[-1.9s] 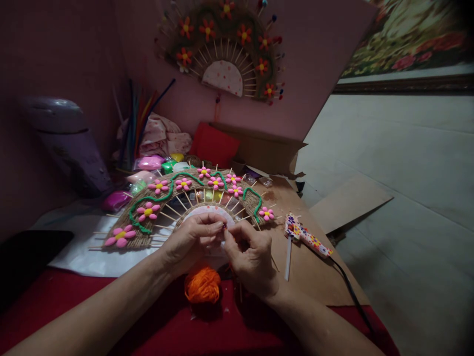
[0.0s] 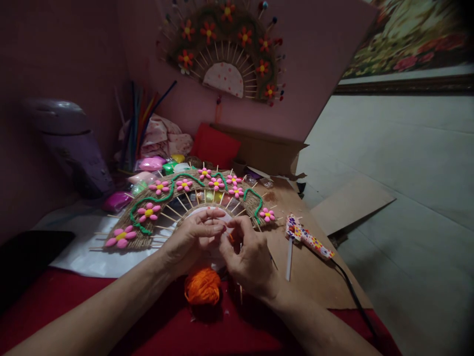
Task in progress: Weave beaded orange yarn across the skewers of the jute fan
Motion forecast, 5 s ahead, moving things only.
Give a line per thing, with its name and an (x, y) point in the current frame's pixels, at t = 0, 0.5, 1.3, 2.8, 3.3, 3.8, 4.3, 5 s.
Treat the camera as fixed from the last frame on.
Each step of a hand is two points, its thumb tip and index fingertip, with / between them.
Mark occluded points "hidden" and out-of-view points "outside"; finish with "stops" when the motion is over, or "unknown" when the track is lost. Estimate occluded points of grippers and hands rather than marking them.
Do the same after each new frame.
left hand: (226, 229)/(223, 213) (224, 221)/(224, 219) (228, 226)/(230, 231) (229, 225)/(229, 227) stops
right hand: (226, 235)/(226, 228) (225, 232)/(224, 225) (227, 232)/(223, 227) (229, 232)/(227, 228) (229, 232)/(227, 229) (229, 232)/(227, 231) (229, 232)/(227, 230) (231, 227)/(227, 220)

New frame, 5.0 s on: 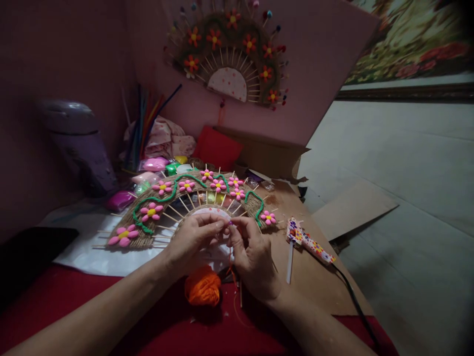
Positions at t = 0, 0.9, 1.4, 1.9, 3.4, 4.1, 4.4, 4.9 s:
right hand: (233, 229)/(229, 221) (232, 231)/(230, 226) (230, 233)/(229, 222) (234, 230)/(230, 228) (233, 232)/(230, 233) (232, 233)/(230, 232) (231, 233)/(230, 228) (230, 233)/(228, 222)

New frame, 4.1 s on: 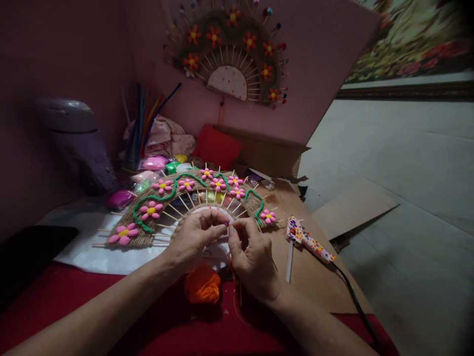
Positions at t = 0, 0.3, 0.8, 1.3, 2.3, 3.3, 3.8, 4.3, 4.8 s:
left hand: (233, 228)/(228, 224) (233, 228)/(227, 225) (229, 224)/(229, 225) (227, 223)/(227, 224) (223, 220)/(227, 222) (221, 219)/(224, 223) (230, 224)/(233, 215) (231, 229)/(230, 218) (231, 230)/(235, 223)
right hand: (232, 231)/(229, 231) (231, 231)/(229, 227) (230, 231)/(227, 221) (231, 229)/(228, 221) (230, 229)/(228, 226) (224, 229)/(221, 230) (232, 225)/(228, 221) (239, 218)/(237, 214) (242, 214)/(239, 214)

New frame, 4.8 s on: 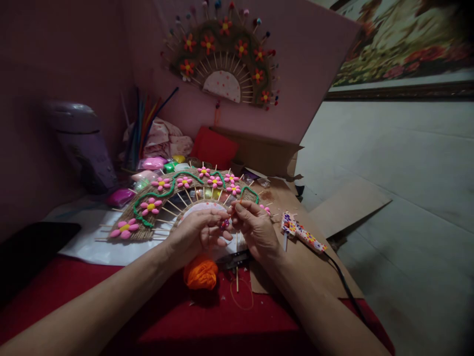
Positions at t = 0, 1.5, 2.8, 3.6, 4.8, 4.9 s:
beaded orange yarn strand: (227, 219) (253, 206) (234, 219) (211, 211) (215, 214) (216, 214)
left hand: (226, 221)/(230, 216) (229, 222)/(232, 216) (232, 222)/(225, 228) (217, 214)/(223, 215) (220, 215)/(220, 225) (221, 216)/(220, 225)
right hand: (236, 205)/(234, 206) (263, 190)/(261, 190) (244, 202)/(241, 203) (219, 240)/(206, 241) (254, 267)/(241, 258) (256, 267)/(241, 259)

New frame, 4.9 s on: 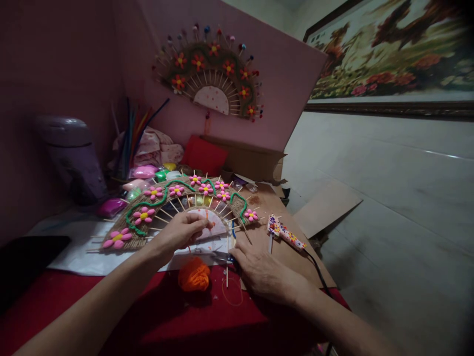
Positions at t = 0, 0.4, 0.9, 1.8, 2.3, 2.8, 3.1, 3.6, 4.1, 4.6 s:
dark thread snips: (227, 258) (232, 241) (230, 241) (226, 243) (224, 241) (228, 237) (250, 223) (229, 243) (226, 243) (224, 243)
left hand: (213, 222)/(212, 230) (217, 225)/(219, 230) (214, 221)/(220, 225) (214, 219)/(222, 223) (217, 222)/(209, 231) (216, 226)/(210, 235) (217, 227)/(212, 235) (215, 217)/(216, 224) (214, 216)/(213, 227) (214, 216)/(209, 233)
right hand: (246, 267)/(232, 260) (236, 238)/(230, 252) (233, 227)/(222, 246) (231, 228)/(217, 245) (231, 226)/(215, 242) (235, 223)/(219, 236) (254, 214)/(242, 220) (234, 230)/(219, 246) (233, 228)/(215, 245) (226, 231)/(214, 243)

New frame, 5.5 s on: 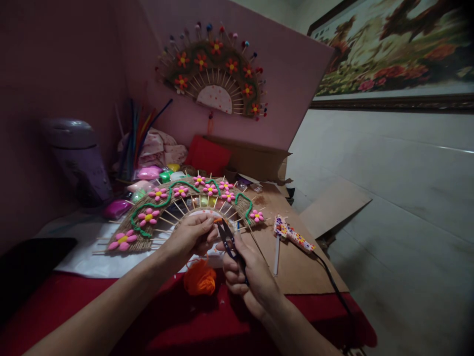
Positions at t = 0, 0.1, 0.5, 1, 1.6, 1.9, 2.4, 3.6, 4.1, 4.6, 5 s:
beaded orange yarn strand: (217, 221) (218, 221) (218, 222) (219, 225) (216, 227) (219, 230) (218, 228) (222, 223) (219, 224) stops
dark thread snips: (230, 245) (230, 245) (230, 244) (231, 243) (230, 240) (231, 240) (275, 224) (232, 246) (229, 245) (227, 244) (233, 247)
left hand: (220, 218)/(212, 237) (220, 218)/(212, 237) (221, 219)/(213, 237) (222, 224)/(215, 237) (219, 223)/(217, 233) (222, 227)/(220, 237) (221, 224)/(219, 234) (225, 225)/(224, 232) (223, 222)/(223, 229) (222, 222)/(221, 229) (220, 219)/(223, 224)
right hand: (237, 229)/(220, 246) (237, 228)/(220, 245) (234, 230)/(220, 245) (236, 229)/(220, 243) (236, 228)/(219, 243) (238, 224)/(220, 242) (280, 211)/(263, 218) (238, 233)/(221, 246) (237, 231)/(220, 244) (242, 228)/(220, 245) (238, 236)/(223, 250)

